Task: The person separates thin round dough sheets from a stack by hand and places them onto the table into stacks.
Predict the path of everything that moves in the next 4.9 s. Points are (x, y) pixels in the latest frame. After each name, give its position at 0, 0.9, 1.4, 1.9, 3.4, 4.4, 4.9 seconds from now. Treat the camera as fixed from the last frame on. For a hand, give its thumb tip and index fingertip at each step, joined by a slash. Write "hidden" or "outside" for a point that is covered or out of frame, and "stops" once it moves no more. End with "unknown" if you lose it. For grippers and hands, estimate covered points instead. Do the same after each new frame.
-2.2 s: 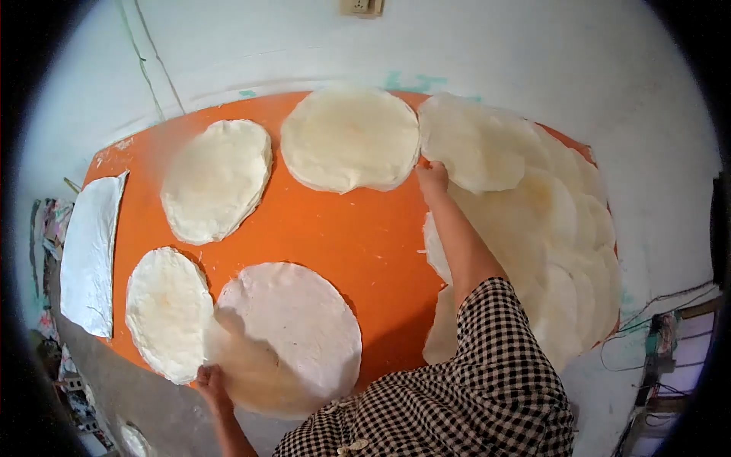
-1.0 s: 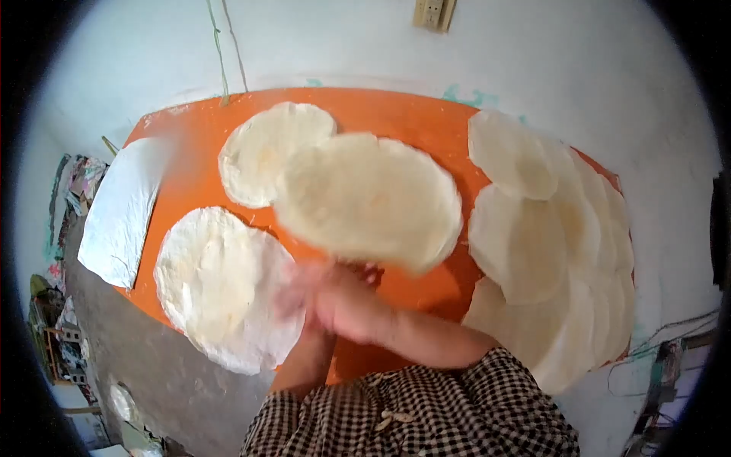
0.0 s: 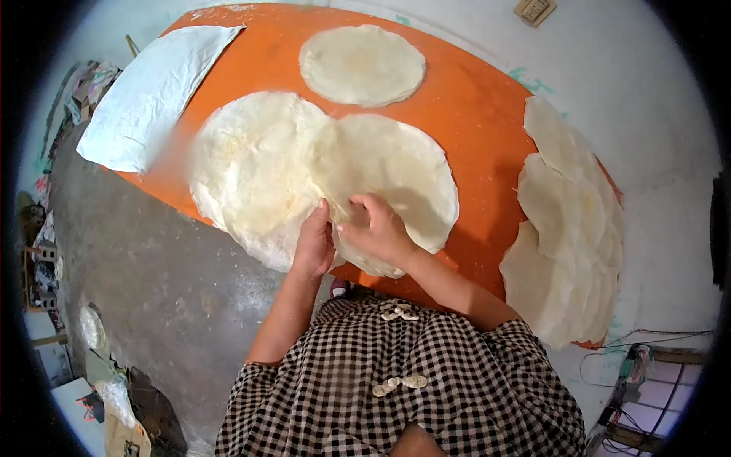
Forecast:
stack of round dough sheets: (386, 189) (391, 191) (396, 189) (410, 185) (397, 163) (411, 169) (389, 191)
thin round dough sheet: hidden hidden hidden hidden hidden (366, 190) (476, 145)
left hand: (322, 199)/(340, 197) (333, 209)/(342, 205) (371, 214)/(370, 204) (345, 200)/(348, 198) (343, 201)/(342, 190) (366, 208)/(360, 194) (317, 217)/(323, 212)
right hand: (345, 227)/(357, 199) (362, 210)/(365, 206) (368, 215)/(373, 210) (382, 192)/(382, 184) (343, 227)/(349, 184) (373, 204)/(372, 195) (517, 130)/(512, 130)

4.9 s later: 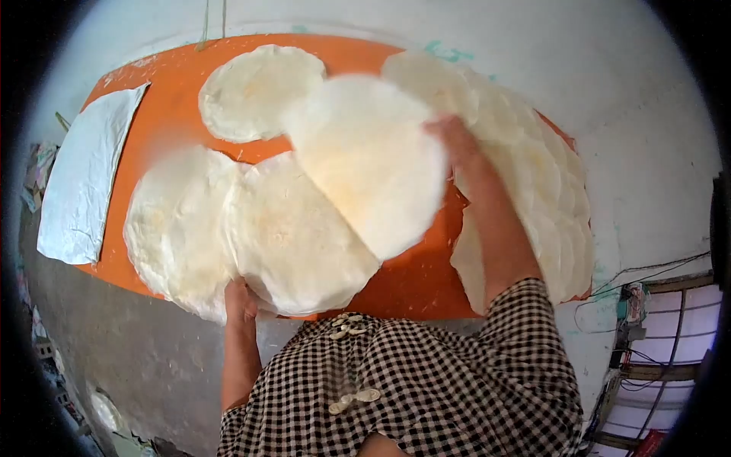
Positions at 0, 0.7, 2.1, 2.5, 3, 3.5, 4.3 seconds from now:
stack of round dough sheets: (295, 238) (289, 233) (462, 237) (428, 244) stops
stack of round dough sheets: (180, 223) (180, 223) (180, 223) (180, 223) (180, 223) (224, 217) (212, 218)
thin round dough sheet: (371, 162) (425, 134) stops
thin round dough sheet: (195, 338) (195, 338) (195, 338) (195, 338) (267, 229) (227, 126) (273, 88)
left hand: (244, 275)/(249, 267) (237, 276)/(254, 269) (275, 282)/(290, 283) (203, 297)/(207, 295) (221, 278)/(231, 276) (192, 267)/(195, 266) (190, 269)/(194, 256)
right hand: (426, 124)/(421, 124) (363, 189)/(364, 183) (426, 263)/(426, 253) (409, 257)/(413, 241) (263, 292)/(241, 267) (264, 172)/(261, 149) (199, 269)/(203, 253)

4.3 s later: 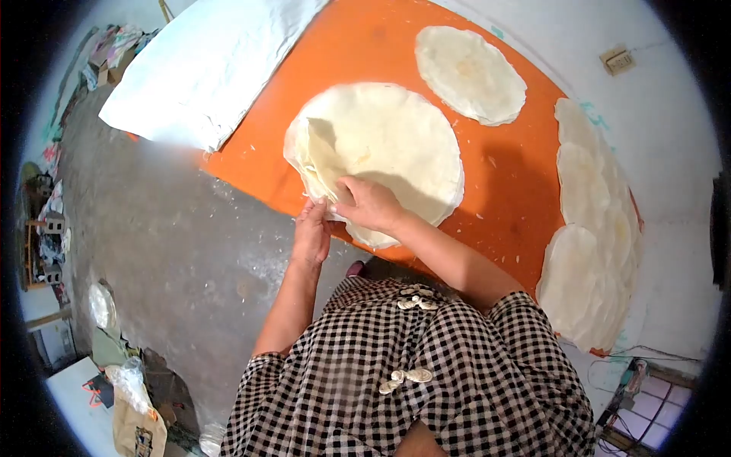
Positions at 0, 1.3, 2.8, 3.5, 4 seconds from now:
stack of round dough sheets: (377, 160) (337, 165) (372, 164) (380, 168) (352, 172)
thin round dough sheet: (331, 160) (583, 127) (594, 187) stops
thin round dough sheet: hidden hidden hidden (350, 167) (481, 142)
left hand: (322, 198)/(328, 186) (270, 190)/(277, 189) (304, 185)/(312, 178) (329, 189)/(335, 181) (316, 198)/(322, 197)
right hand: (339, 203)/(346, 188) (625, 167)/(627, 155) (491, 230)/(504, 218) (365, 202)/(356, 192) (509, 147)/(504, 135)

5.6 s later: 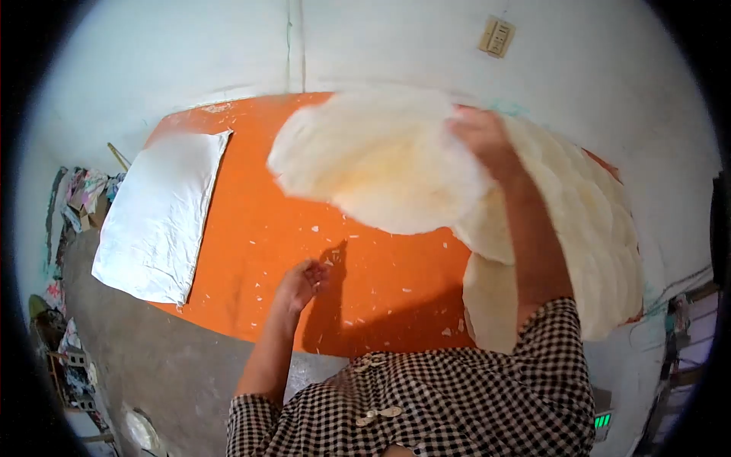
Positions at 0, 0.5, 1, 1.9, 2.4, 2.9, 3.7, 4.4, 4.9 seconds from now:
stack of round dough sheets: (379, 162) (503, 175) (492, 194) (470, 208) stops
stack of round dough sheets: (353, 150) (363, 152) (343, 176) (292, 265) (295, 262) (298, 258) (316, 260) (313, 257) (312, 248)
thin round dough sheet: (353, 148) (363, 150) (343, 174) (290, 261) (293, 260) (296, 256) (394, 129) (444, 144) (444, 144)
thin round dough sheet with browned spot: hidden hidden hidden hidden hidden hidden (316, 260) (312, 255) (303, 246)
left hand: (307, 257)/(317, 264) (333, 188)/(339, 198) (318, 211)/(320, 210) (256, 302)/(275, 294) (272, 297)/(279, 291) (276, 294)/(283, 289) (270, 298)/(276, 296) (265, 296)/(276, 289) (292, 280)/(288, 264)
right hand: (449, 122)/(444, 121) (536, 133)/(536, 131) (523, 135)/(530, 141) (282, 299)/(284, 294) (287, 301)/(290, 293) (287, 312)/(284, 288) (441, 83)/(441, 80) (362, 234)/(365, 217) (300, 295)/(303, 265)

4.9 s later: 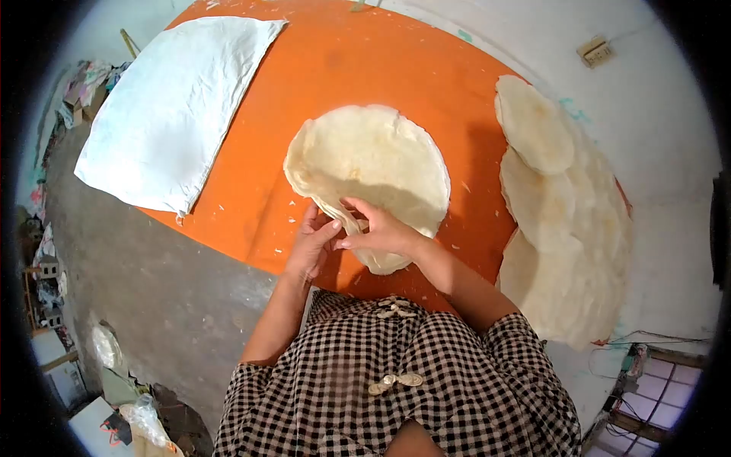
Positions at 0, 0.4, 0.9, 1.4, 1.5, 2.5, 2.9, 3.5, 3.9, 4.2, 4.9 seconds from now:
stack of round dough sheets: (368, 183) (377, 182) (373, 186) (348, 206) (350, 205) (362, 198) (359, 196) (515, 149) (496, 184) stops
thin round dough sheet with browned spot: (368, 179) (375, 179) (373, 177) (390, 172) (412, 150) (486, 101) stops
left hand: (338, 219)/(330, 195) (343, 218)/(344, 198) (340, 216)/(342, 210) (308, 226)/(311, 224) (308, 228)/(313, 227) (326, 254)/(330, 246) (328, 253)/(338, 254) (324, 251)/(333, 260) (333, 247)/(337, 257) (327, 232)/(331, 245) (451, 173)/(451, 188)
right hand: (345, 242)/(348, 200) (365, 233)/(357, 207) (362, 227)/(357, 229) (436, 157)/(427, 159) (474, 133)/(470, 134) (441, 210)/(449, 195) (431, 195)/(425, 197) (532, 195)/(532, 189) (454, 256)/(454, 254) (444, 262)/(443, 259) (454, 272)/(455, 266)

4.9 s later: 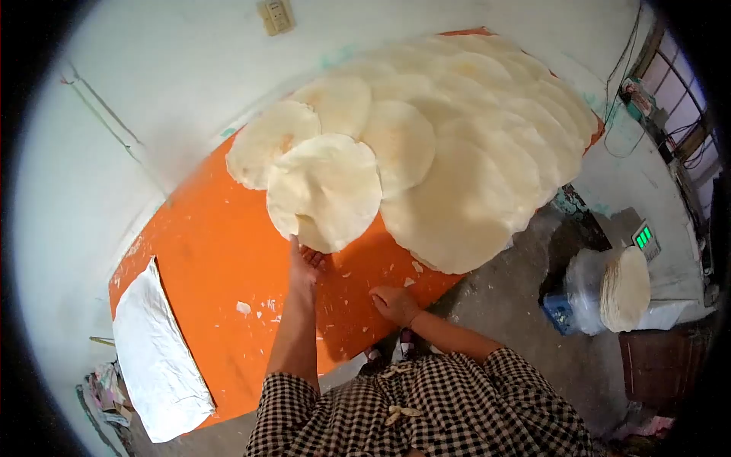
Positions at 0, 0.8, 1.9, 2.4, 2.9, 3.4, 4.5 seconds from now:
stack of round dough sheets: (324, 192) (268, 284) (257, 285) (254, 297) (265, 283) (263, 276) (266, 277)
thin round dough sheet: (337, 106) (337, 106) (337, 106) (337, 106) (337, 106) (307, 110) (279, 103)
thin round dough sheet with browned spot: (268, 143) (268, 143) (189, 199) (258, 283) (277, 281) stops
left hand: (290, 237)/(309, 239) (235, 329)/(242, 323) (234, 330)/(239, 325) (217, 329)/(228, 317) (235, 329)/(238, 324) stops
right hand: (375, 299)/(372, 293) (345, 241)/(349, 245) (196, 179)/(200, 175) (301, 288)/(302, 285) (336, 153)/(335, 165) (347, 119)/(349, 122) (311, 69)/(312, 71)

